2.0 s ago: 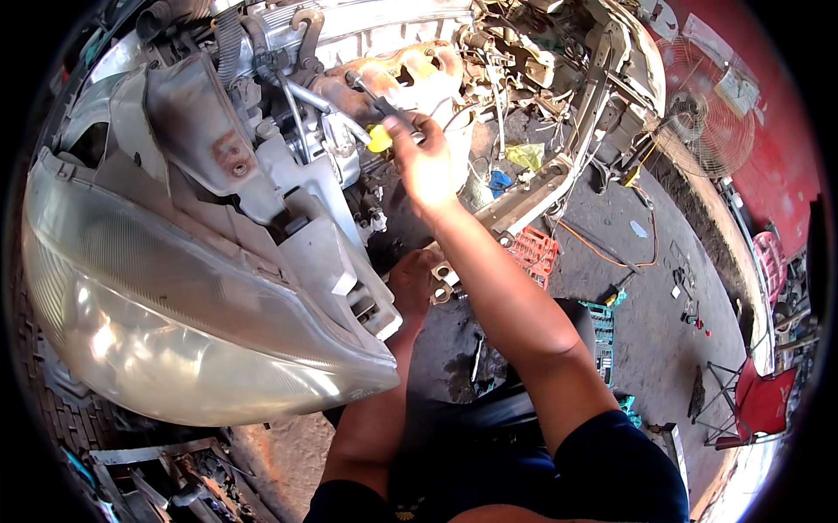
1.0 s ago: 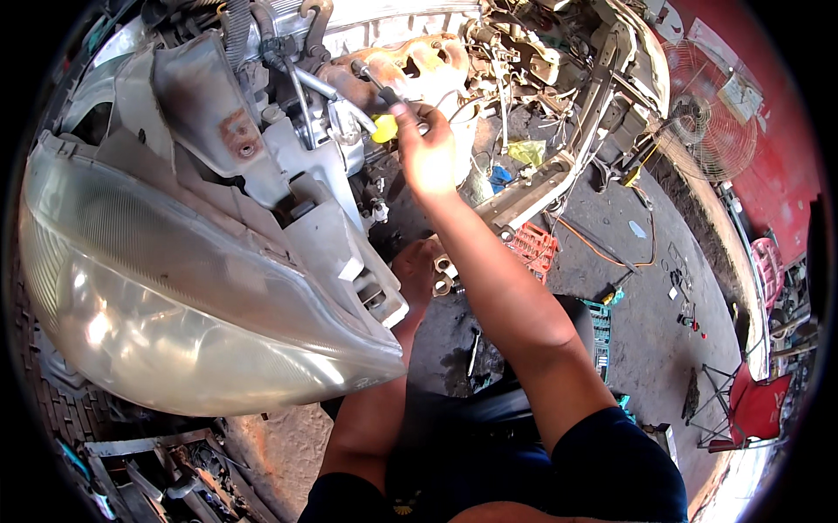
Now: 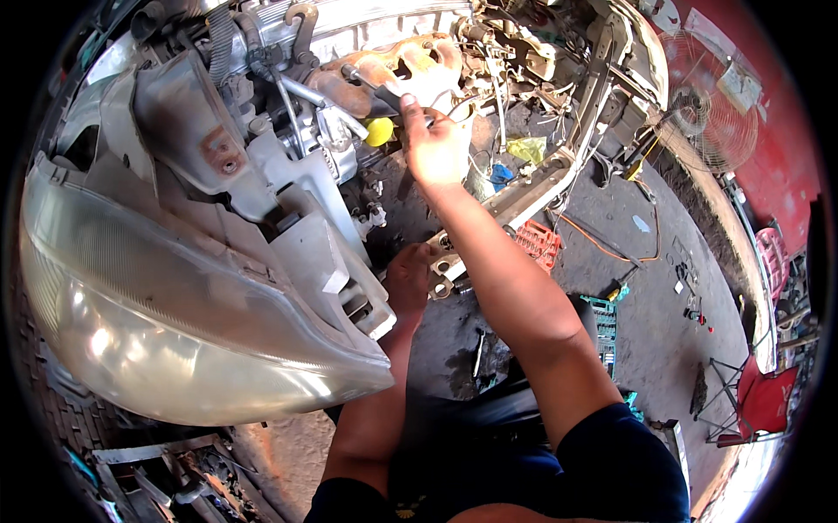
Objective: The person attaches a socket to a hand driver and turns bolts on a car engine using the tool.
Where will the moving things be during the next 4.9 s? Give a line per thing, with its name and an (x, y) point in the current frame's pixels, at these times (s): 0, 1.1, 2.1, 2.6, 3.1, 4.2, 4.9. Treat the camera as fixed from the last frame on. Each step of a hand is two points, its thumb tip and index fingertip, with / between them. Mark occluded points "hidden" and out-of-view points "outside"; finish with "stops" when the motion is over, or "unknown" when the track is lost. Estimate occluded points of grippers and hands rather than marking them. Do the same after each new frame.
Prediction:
black-handled socket driver: (385, 95) (385, 102) (393, 104) (425, 84) (489, 79) (550, 267) (561, 258)
left hand: (424, 247)/(438, 254) (438, 245)/(450, 252) (430, 243)/(438, 250) (444, 253)/(441, 257) (436, 261)/(425, 254) (477, 179)/(483, 173) (520, 205)/(517, 181)
right hand: (394, 105)/(405, 119) (376, 129)/(403, 105) (385, 111)/(402, 105) (418, 101)/(431, 85) (492, 93)/(492, 91) (579, 283)/(555, 269) (581, 288)/(563, 262)

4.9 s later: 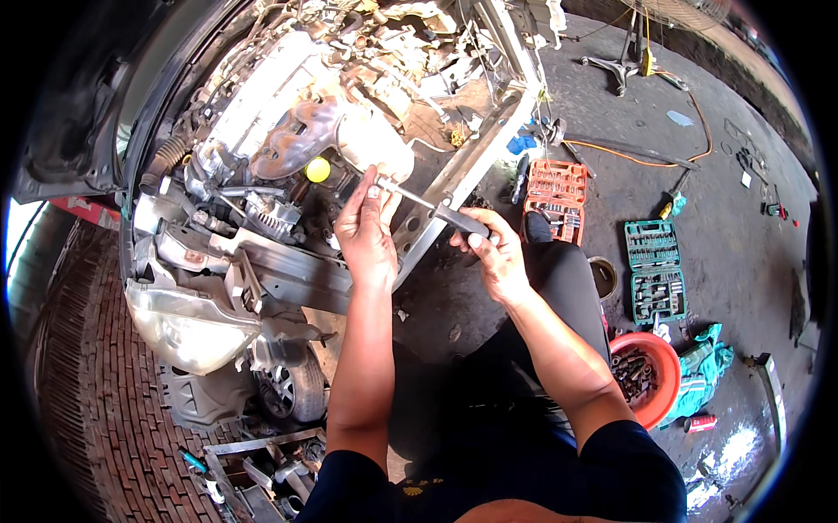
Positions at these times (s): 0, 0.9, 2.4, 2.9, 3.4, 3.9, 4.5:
black-handled socket driver: (445, 213) (407, 103) (371, 87) stops
left hand: (370, 191)/(371, 171) (428, 251)/(421, 230) (438, 249)/(425, 222) stops
right hand: (474, 236)/(462, 213) (428, 108)/(426, 109) (372, 93)/(392, 89) (371, 94)/(389, 91) (369, 98)/(380, 89) (372, 85)/(379, 90) (371, 95)/(379, 83)

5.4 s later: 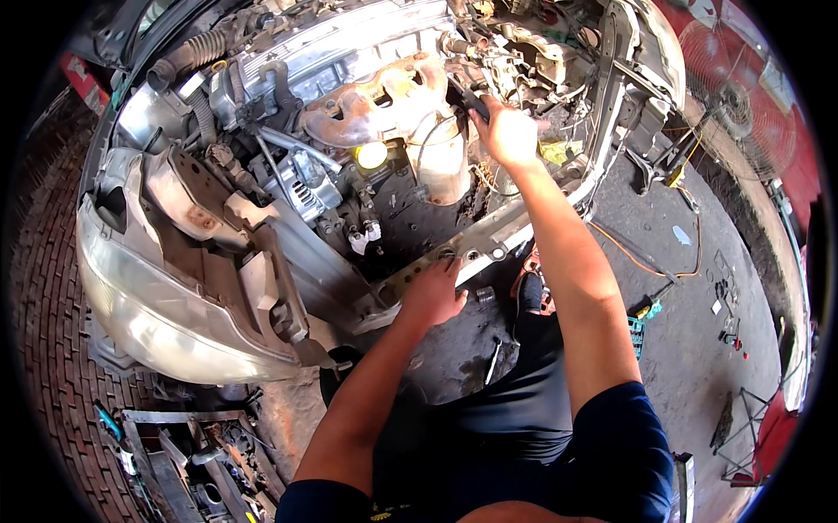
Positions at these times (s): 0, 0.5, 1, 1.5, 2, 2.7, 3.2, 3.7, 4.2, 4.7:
right hand: (469, 111)/(485, 101) (479, 93)/(469, 103) (467, 114)/(480, 102) (476, 104)/(481, 103) (477, 99)/(481, 114) (472, 102)/(481, 95) (476, 101)/(488, 90) (482, 88)/(486, 101) (479, 91)/(481, 101) (469, 101)/(479, 101)

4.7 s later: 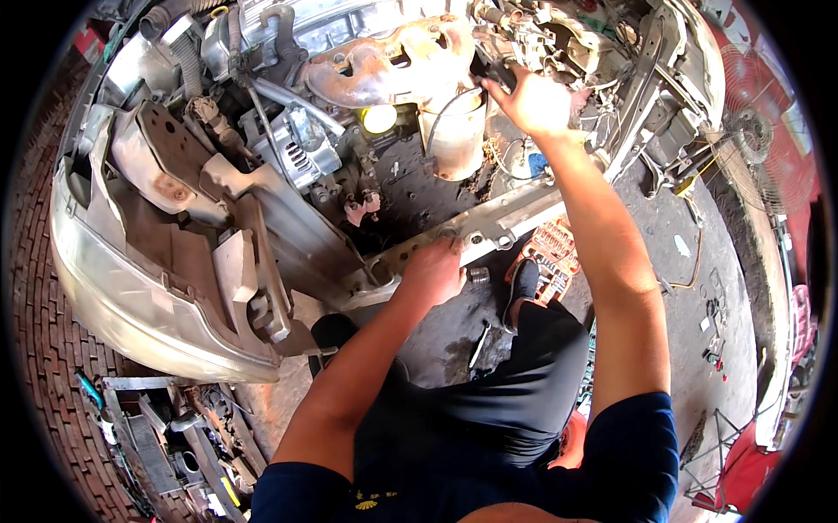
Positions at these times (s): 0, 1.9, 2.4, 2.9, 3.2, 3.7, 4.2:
right hand: (503, 74)/(513, 76) (522, 63)/(512, 77) (506, 76)/(521, 67) (509, 62)/(504, 73) (505, 88)/(511, 61) (499, 71)/(492, 78) (501, 79)/(518, 80)

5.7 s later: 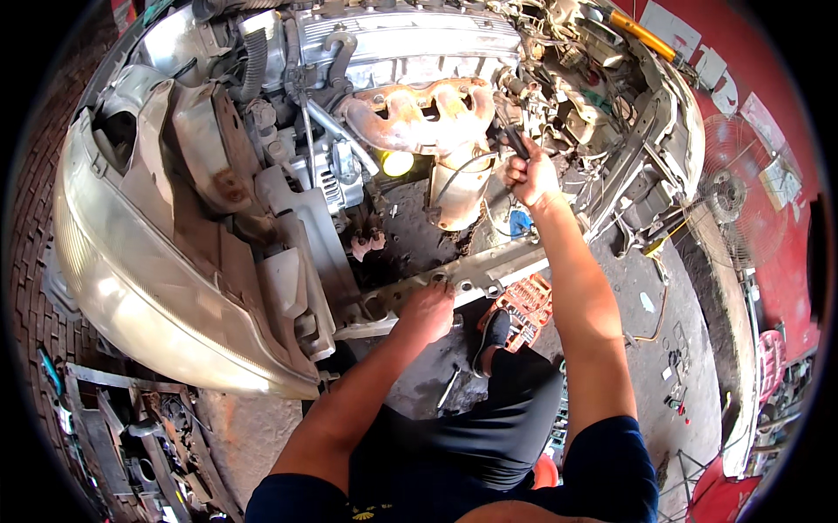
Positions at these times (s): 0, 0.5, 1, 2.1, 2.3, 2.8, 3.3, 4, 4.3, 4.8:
right hand: (524, 131)/(513, 141) (513, 127)/(508, 140) (511, 129)/(494, 132) (506, 135)/(506, 147) (504, 148)/(511, 128) (509, 146)/(513, 126) (510, 142)/(514, 134) (513, 141)/(518, 120) (506, 135)/(504, 125) (520, 137)/(522, 130)

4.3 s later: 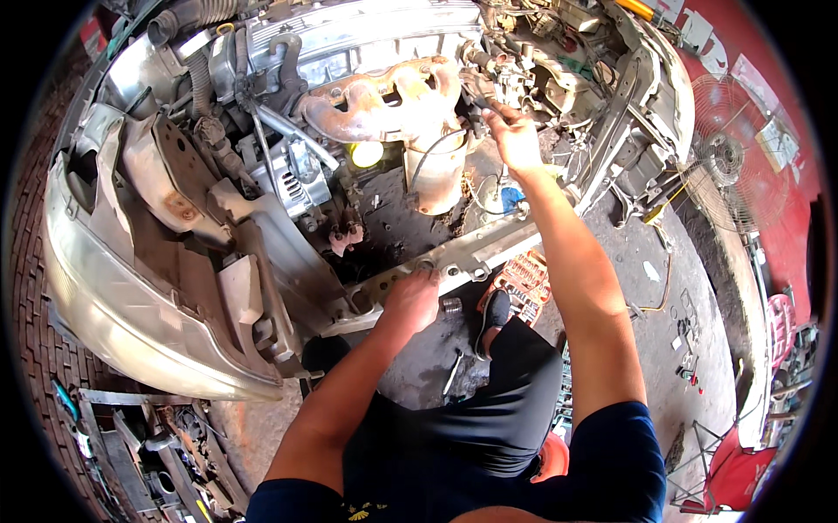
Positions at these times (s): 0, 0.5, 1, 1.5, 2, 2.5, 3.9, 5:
black-handled socket driver: (488, 105) (501, 109) (462, 105) (455, 104) (468, 96) (464, 110) (464, 99) (458, 102)
right hand: (487, 112)/(485, 101) (500, 111)/(503, 104) (469, 110)/(470, 99) (458, 119)/(471, 106) (471, 110)/(490, 99) (455, 111)/(477, 106) (464, 101)/(460, 98) (456, 115)/(464, 95)

